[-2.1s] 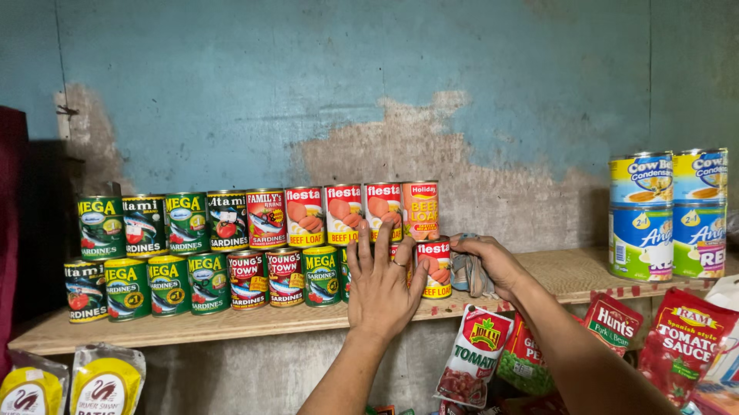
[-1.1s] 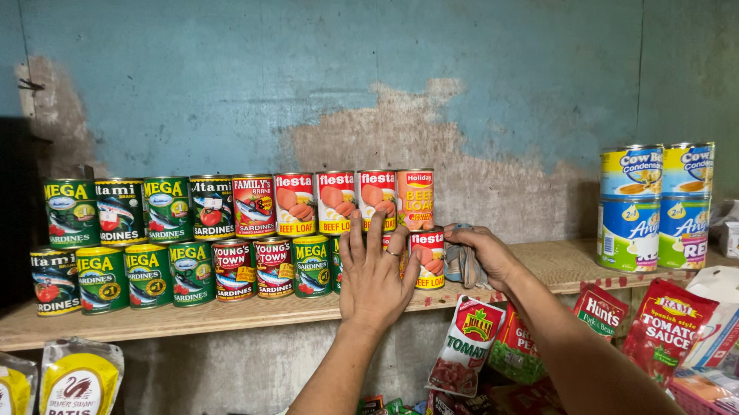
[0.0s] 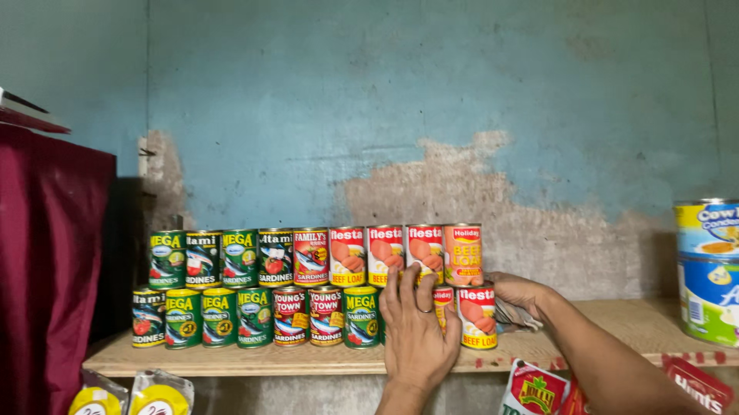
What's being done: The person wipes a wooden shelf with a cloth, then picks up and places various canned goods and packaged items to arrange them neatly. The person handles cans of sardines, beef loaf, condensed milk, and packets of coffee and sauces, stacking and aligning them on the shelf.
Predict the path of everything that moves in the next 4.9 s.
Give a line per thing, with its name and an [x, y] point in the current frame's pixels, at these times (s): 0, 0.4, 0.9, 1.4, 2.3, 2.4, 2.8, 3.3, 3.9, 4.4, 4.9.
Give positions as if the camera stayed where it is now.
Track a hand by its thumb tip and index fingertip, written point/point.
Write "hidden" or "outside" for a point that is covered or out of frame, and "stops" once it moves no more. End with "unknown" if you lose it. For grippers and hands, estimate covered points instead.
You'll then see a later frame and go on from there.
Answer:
grey-blue cleaning cloth: [514, 317] [545, 317] [572, 341] [571, 352] [531, 290] [521, 281] [557, 279] outside outside outside [655, 298]
small yellow-green San Marino can: hidden [505, 299] [520, 321] [521, 320] [524, 325] [522, 331] [534, 320] stops
Cow Bell condensed milk can: [709, 228] [709, 228] [709, 228] [709, 228] [709, 228] [709, 228] [709, 228] [709, 228] outside outside [659, 333]
left hand: [450, 308]/[430, 273] [454, 313]/[431, 277] [461, 320]/[437, 280] [460, 320]/[439, 280] [463, 323]/[439, 281] [463, 321]/[438, 280] [457, 318]/[434, 278] [624, 273]/[592, 237] outside/[665, 192] outside/[707, 198] [722, 367]/[639, 301]
right hand: [470, 293]/[463, 291] [506, 291]/[499, 289] [526, 307]/[512, 299] [525, 325]/[510, 309] [522, 252]/[527, 252] [494, 278]/[505, 281] [573, 249]/[556, 260] outside outside outside [652, 296]/[647, 281]

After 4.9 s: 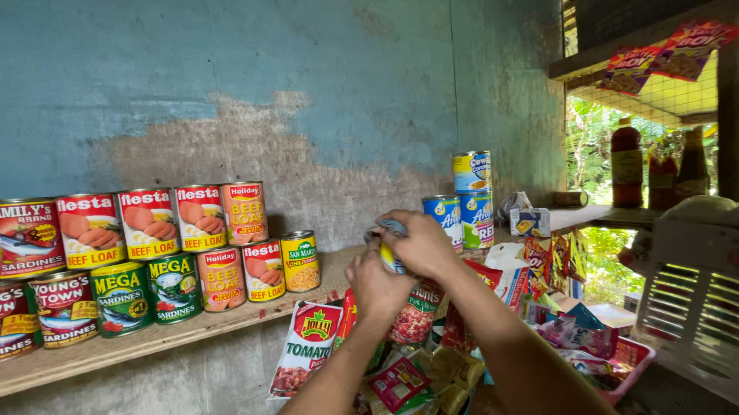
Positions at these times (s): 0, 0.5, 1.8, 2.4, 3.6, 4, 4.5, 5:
grey-blue cleaning cloth: [387, 231] [386, 210] [380, 252] [448, 216] [438, 230] [439, 239] [439, 262] [369, 274]
Cow Bell condensed milk can: [391, 256] [376, 235] [349, 262] [345, 252] [349, 247] [357, 224] [341, 186] [305, 173]
blue-green Angel creamer can: [443, 221] [443, 221] [443, 221] [443, 221] [442, 208] [442, 212] [425, 225] [353, 236]
left hand: [420, 271]/[380, 235] [399, 246]/[360, 229] [340, 240]/[337, 228] [344, 243]/[336, 230] [373, 248]/[336, 212] [382, 221]/[331, 172] [364, 183]/[305, 126] [328, 166]/[254, 109]
right hand: [384, 230]/[383, 219] [388, 202]/[384, 199] [350, 259]/[360, 242] [447, 212]/[451, 196] [432, 217]/[461, 184] [430, 221]/[482, 188] [414, 244]/[432, 238] [344, 258]/[383, 241]

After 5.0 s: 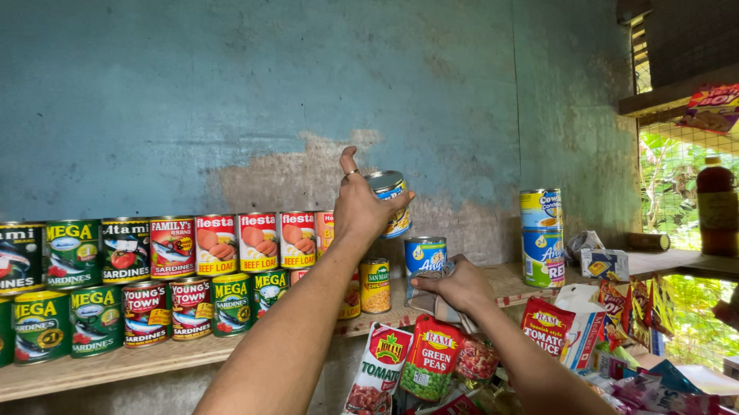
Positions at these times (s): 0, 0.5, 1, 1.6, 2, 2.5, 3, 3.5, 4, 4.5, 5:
grey-blue cleaning cloth: [436, 304] [428, 309] [445, 291] [456, 302] [461, 297] [459, 297] [569, 248] [634, 167] [624, 222] stops
Cow Bell condensed milk can: [390, 204] [393, 208] [415, 211] [415, 218] [417, 215] [418, 216] [416, 210] stops
Cow Bell condensed milk can: [540, 209] [540, 209] [540, 209] [540, 209] [540, 209] [540, 209] [540, 209] [540, 209] [559, 206] [557, 203] [513, 202]
blue-green Angel creamer can: [426, 265] [407, 269] [419, 263] [425, 269] [428, 268] [433, 265] [425, 266] stops
blue-green Angel creamer can: [543, 257] [543, 257] [543, 257] [543, 257] [543, 257] [543, 257] [543, 257] [543, 257] [560, 247] [560, 246] [510, 247]
left hand: [410, 198]/[350, 148] [412, 201]/[352, 152] [436, 204]/[379, 154] [440, 224]/[395, 215] [442, 219]/[399, 212] [448, 222]/[400, 212] [495, 264]/[478, 221] [536, 215]/[511, 200] [530, 214]/[505, 205] [529, 214]/[504, 203] [526, 172]/[503, 155]
right hand: [414, 286]/[450, 273] [402, 294]/[431, 273] [417, 300]/[430, 286] [422, 304]/[431, 286] [423, 302]/[431, 288] [426, 302]/[432, 284] [535, 247]/[531, 238] [575, 189]/[623, 188] [536, 231]/[572, 231] [541, 225]/[570, 229] [492, 229]/[509, 225]

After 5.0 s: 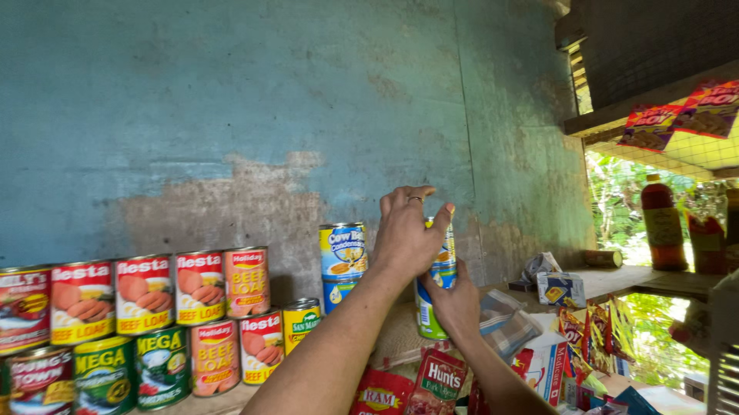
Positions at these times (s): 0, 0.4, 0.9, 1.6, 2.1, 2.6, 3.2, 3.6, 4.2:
grey-blue cleaning cloth: [503, 320] [503, 320] [503, 320] [398, 361] [297, 276] [394, 346] [398, 391] [400, 387] [405, 394]
Cow Bell condensed milk can: [441, 242] [406, 249] [387, 255] [387, 255] [387, 255] [387, 255] [393, 251] stops
blue-green Angel creamer can: [433, 302] [398, 313] [388, 318] [388, 318] [388, 318] [388, 318] [394, 316] stops
left hand: [449, 210]/[427, 190] [413, 211]/[397, 190] [428, 299]/[406, 283] [439, 349]/[439, 332] [351, 266]/[361, 246] [341, 250]/[309, 221] [361, 268]/[336, 264] stops
right hand: [423, 271]/[445, 263] [383, 274]/[414, 265] [407, 308]/[428, 274] [447, 281]/[458, 235] [398, 255]/[410, 230] [449, 287]/[446, 298] [407, 331]/[417, 308] [402, 331]/[408, 311] [399, 330]/[413, 307]

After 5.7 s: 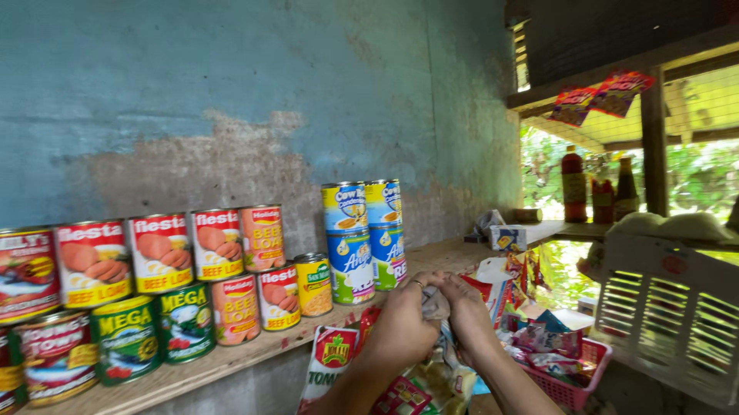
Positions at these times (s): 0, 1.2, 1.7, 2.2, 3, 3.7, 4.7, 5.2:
grey-blue cleaning cloth: [435, 307] [461, 227] [453, 234] [455, 235] [460, 226] [493, 216] hidden hidden
torn white-blue paper pack of matches: [502, 233] [522, 231] [522, 225] [515, 234] [569, 239] [541, 352] [500, 391] outside
left hand: [435, 312]/[438, 280] [495, 222]/[490, 210] [486, 228]/[477, 212] [490, 230]/[480, 214] [492, 232]/[492, 217] [521, 239]/[528, 231] [496, 359]/[496, 354] [494, 364]/[493, 359]
right hand: [445, 281]/[432, 276] [515, 232]/[525, 224] [516, 222]/[527, 204] [502, 233]/[508, 233] [558, 229]/[563, 223] [532, 331]/[531, 332] [496, 381]/[500, 377] [484, 412]/[484, 387]

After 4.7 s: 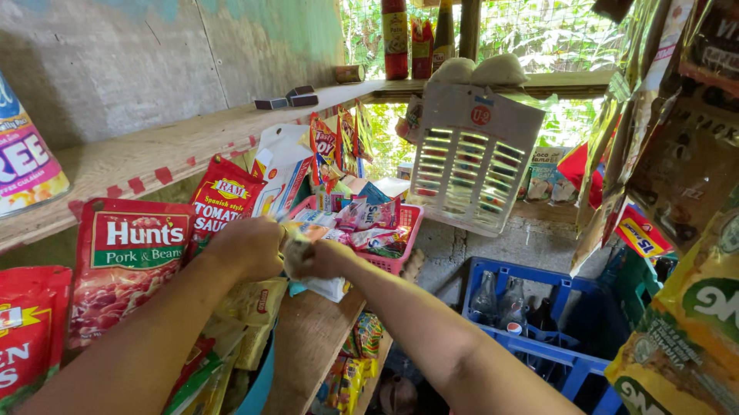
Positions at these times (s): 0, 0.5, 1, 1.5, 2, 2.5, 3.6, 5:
grey-blue cleaning cloth: hidden hidden hidden [310, 133] [265, 65] [197, 64] [249, 98] [368, 212]
torn white-blue paper pack of matches: [318, 271] [310, 303] [320, 297] [320, 297] [320, 297] [320, 297] [320, 297] hidden
bunch of small dark matchboxes: [289, 99] [289, 99] [289, 99] [289, 99] [289, 99] [284, 86] [327, 79] hidden
left hand: [274, 260]/[278, 252] [274, 267]/[274, 260] [301, 265]/[301, 257] [318, 142]/[295, 98] outside [242, 25]/[224, 12] [311, 81]/[299, 68] [365, 173]/[354, 165]
right hand: [294, 275]/[302, 267] [279, 314]/[280, 285] [323, 258]/[322, 257] [365, 137]/[359, 128] [309, 75]/[313, 80] [286, 84]/[293, 73] [338, 95]/[347, 90] [360, 154]/[346, 153]

